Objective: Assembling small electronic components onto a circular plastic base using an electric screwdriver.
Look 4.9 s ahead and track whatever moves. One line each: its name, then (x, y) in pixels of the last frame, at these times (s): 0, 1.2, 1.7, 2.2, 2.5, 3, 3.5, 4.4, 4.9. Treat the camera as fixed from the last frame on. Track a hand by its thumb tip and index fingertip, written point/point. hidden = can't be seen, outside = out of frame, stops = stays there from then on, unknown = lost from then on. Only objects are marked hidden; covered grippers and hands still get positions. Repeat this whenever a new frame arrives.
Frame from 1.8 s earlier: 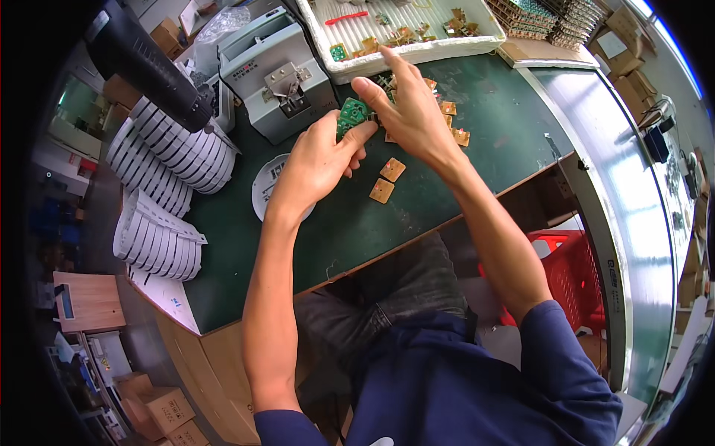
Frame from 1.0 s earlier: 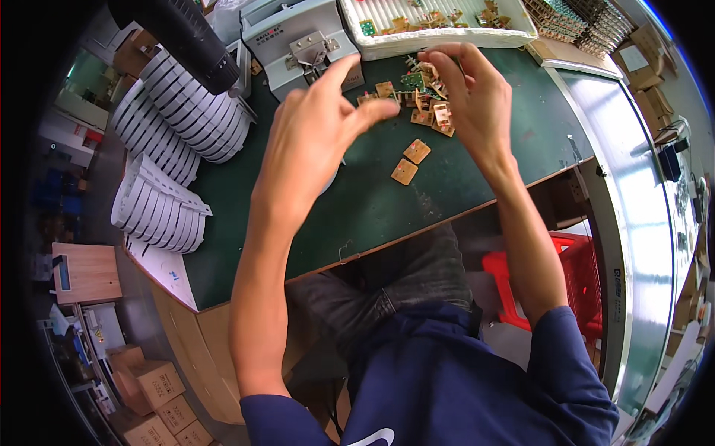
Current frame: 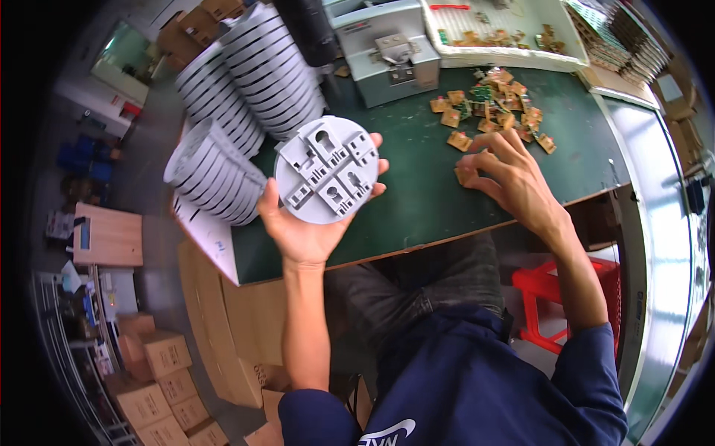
round gray plastic base: (326, 169) (382, 183) (363, 174) (363, 174) (363, 174) (381, 185) (385, 182) (387, 183) (391, 185)
black electric screwdriver: (308, 29) (308, 29) (308, 29) (308, 29) (308, 29) (308, 29) (308, 29) (382, 22) (394, 17)
small green and tan circuit board: (465, 174) (449, 158) (433, 182) (441, 187) (426, 193) (366, 157) stops
left hand: (255, 182)/(338, 125) (412, 213)/(375, 153) (418, 189)/(415, 176) (412, 199)/(414, 185) (406, 203)/(407, 187) (410, 206)/(350, 157) (410, 206)/(359, 162) stops
right hand: (472, 179)/(468, 166) (449, 174)/(431, 140) (435, 201)/(422, 164) (438, 208)/(426, 171) (427, 214)/(413, 176) (380, 161)/(364, 143) (386, 159)/(365, 142) outside outside

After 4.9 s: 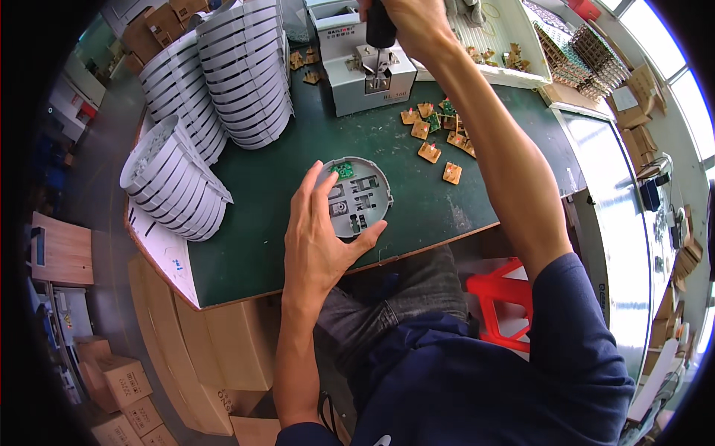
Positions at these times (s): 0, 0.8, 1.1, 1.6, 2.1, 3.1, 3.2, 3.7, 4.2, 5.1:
round gray plastic base: (355, 196) (360, 192) (362, 192) (367, 194) (361, 191) (611, 251) (628, 256) stops
black electric screwdriver: (381, 25) (342, 91) (340, 96) (333, 102) (326, 64) hidden hidden outside stops
small green and tan circuit board: (451, 173) (451, 173) (451, 173) (451, 173) (451, 173) (451, 173) (451, 173) (451, 173) (451, 173) (440, 149)
round gray plastic base: (150, 152) (150, 152) (150, 152) (150, 152) (150, 152) hidden hidden hidden (77, 167) (312, 207)
left hand: (378, 222)/(332, 173) (382, 222)/(331, 171) (382, 222)/(332, 171) (383, 222)/(332, 172) (377, 221)/(331, 167) (236, 59)/(250, 44) (300, 26)/(311, 17) (155, 127)/(152, 113) (91, 189)/(79, 139) (314, 226)/(316, 163)
right hand: outside (290, 60)/(286, 29) (288, 63)/(283, 35) (279, 86)/(287, 65) (277, 71)/(297, 55) (588, 203)/(606, 195) (586, 198)/(605, 188) (430, 169)/(427, 151) (438, 180)/(447, 153) (437, 165)/(439, 138)

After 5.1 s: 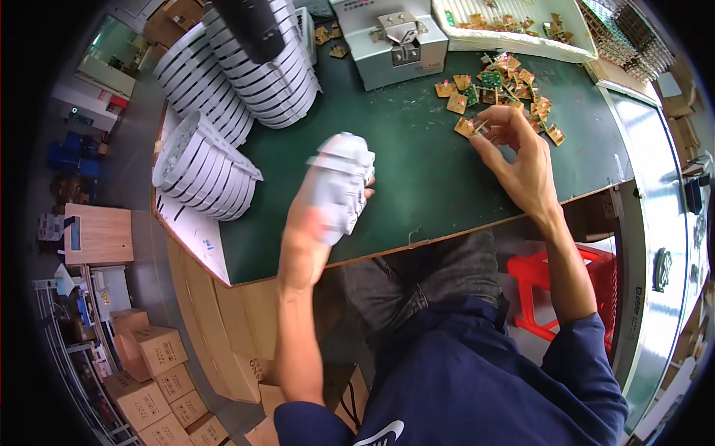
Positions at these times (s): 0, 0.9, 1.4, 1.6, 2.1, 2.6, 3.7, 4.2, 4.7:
small green and tan circuit board: (479, 127) (469, 147) (476, 141) (477, 142) (480, 143) (476, 142) (474, 145) (464, 147) (466, 140)
round gray plastic base: (341, 186) (339, 189) (299, 253) (285, 355) hidden hidden hidden hidden hidden
round gray plastic base: (177, 149) (177, 149) (177, 149) (177, 149) (177, 149) (198, 130) (320, 196) (312, 202) outside
left hand: (339, 209)/(345, 140) (267, 192)/(350, 149) (241, 283)/(288, 222) (263, 382)/(266, 343) (237, 421)/(229, 393) (220, 155)/(190, 117) (249, 191)/(330, 155) (245, 202)/(313, 164) outside/(281, 439)
right hand: (476, 144)/(479, 114) (472, 159)/(452, 122) (481, 150)/(474, 118) (494, 136)/(485, 111) (483, 146)/(474, 119) (480, 157)/(475, 130) (477, 162)/(473, 131) (471, 160)/(466, 131) (473, 146)/(465, 120)

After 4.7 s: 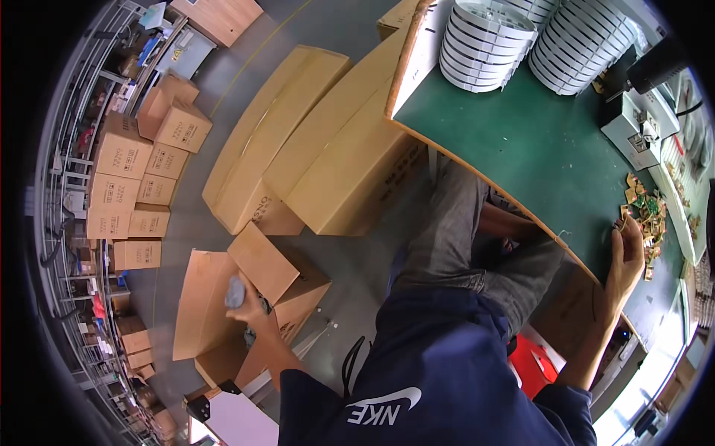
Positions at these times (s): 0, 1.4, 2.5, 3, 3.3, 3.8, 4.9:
small green and tan circuit board: (618, 224) (626, 230) (619, 228) (626, 232) (624, 231) (627, 231) (633, 233)
round gray plastic base: (495, 13) (532, 126) (504, 140) (242, 292) hidden hidden hidden
round gray plastic base: hidden (504, 25) (504, 25) (504, 25) (504, 25) (499, 23) (595, 169)
left hand: (231, 297)/(229, 275) (504, 64)/(565, 111) (469, 94)/(534, 120) (227, 296)/(238, 277) (235, 171)/(239, 148) (527, 55)/(486, 8) (595, 183)/(588, 152)

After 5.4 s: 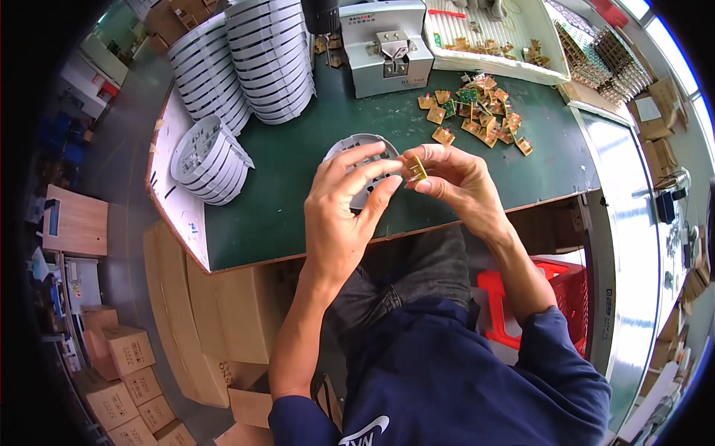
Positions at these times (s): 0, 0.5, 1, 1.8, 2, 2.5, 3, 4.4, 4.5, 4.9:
black electric screwdriver: (321, 16) (321, 16) (321, 16) (321, 16) (321, 16) (382, 9) (394, 17) (347, 70) (342, 66) (364, 14)
small green and tan circuit board: (416, 169) (406, 175) (352, 145) (351, 148) (354, 147) (354, 147) (354, 147) (354, 147) (354, 147) (351, 138)
round gray plastic base: (361, 162) (361, 162) (365, 176) (363, 174) (366, 168) (364, 172) (365, 172) (362, 169) (359, 172) (351, 176)
left hand: (394, 181)/(389, 161) (391, 189)/(388, 172) (394, 195)/(333, 141) (392, 195)/(343, 151) (391, 196)/(341, 146) (389, 202)/(341, 151) (390, 203)/(342, 151) (393, 199)/(345, 147) (390, 198)/(343, 147) (393, 200)/(336, 136)
right hand: (415, 186)/(406, 155) (408, 191)/(394, 161) (364, 151)/(348, 134) (375, 156)/(360, 143) (373, 65)/(377, 35) outside outside (294, 56)/(320, 60) (287, 56)/(316, 57) (351, 89)/(361, 50)

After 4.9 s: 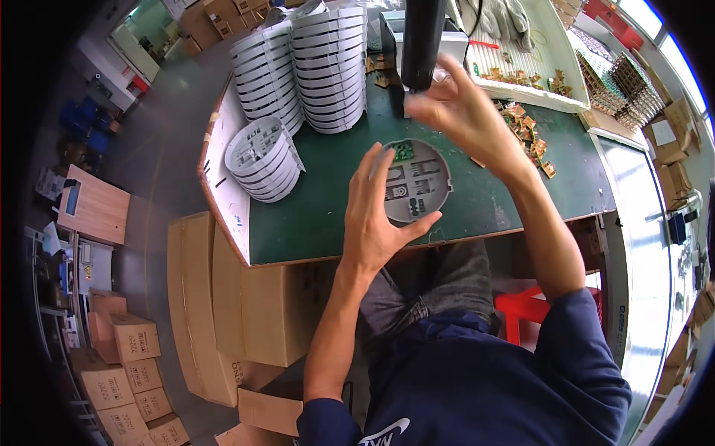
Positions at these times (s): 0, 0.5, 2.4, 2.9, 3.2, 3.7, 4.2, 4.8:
small green and tan circuit board: (479, 157) (479, 157) (464, 168) (454, 184) (457, 182) (423, 156) (402, 166) (404, 168)
round gray plastic base: (413, 181) (634, 235) (633, 303) stops
round gray plastic base: (254, 144) (254, 138) (419, 185) (419, 185) (419, 185) (419, 185) (416, 190) (416, 190)
left hand: (435, 211)/(390, 148) (266, 166)/(246, 119) (440, 189)/(434, 169) (438, 194)/(436, 180) (434, 198)/(432, 184) (447, 216)/(390, 159) (434, 219)/(383, 154) (436, 223)/(396, 167)
right hand: (410, 108)/(416, 73) (643, 216)/(649, 208) (466, 182)/(451, 155) (456, 199)/(444, 174) (460, 196)/(446, 171) (431, 168)/(426, 146) (410, 172)/(402, 154) (426, 173)/(412, 162)

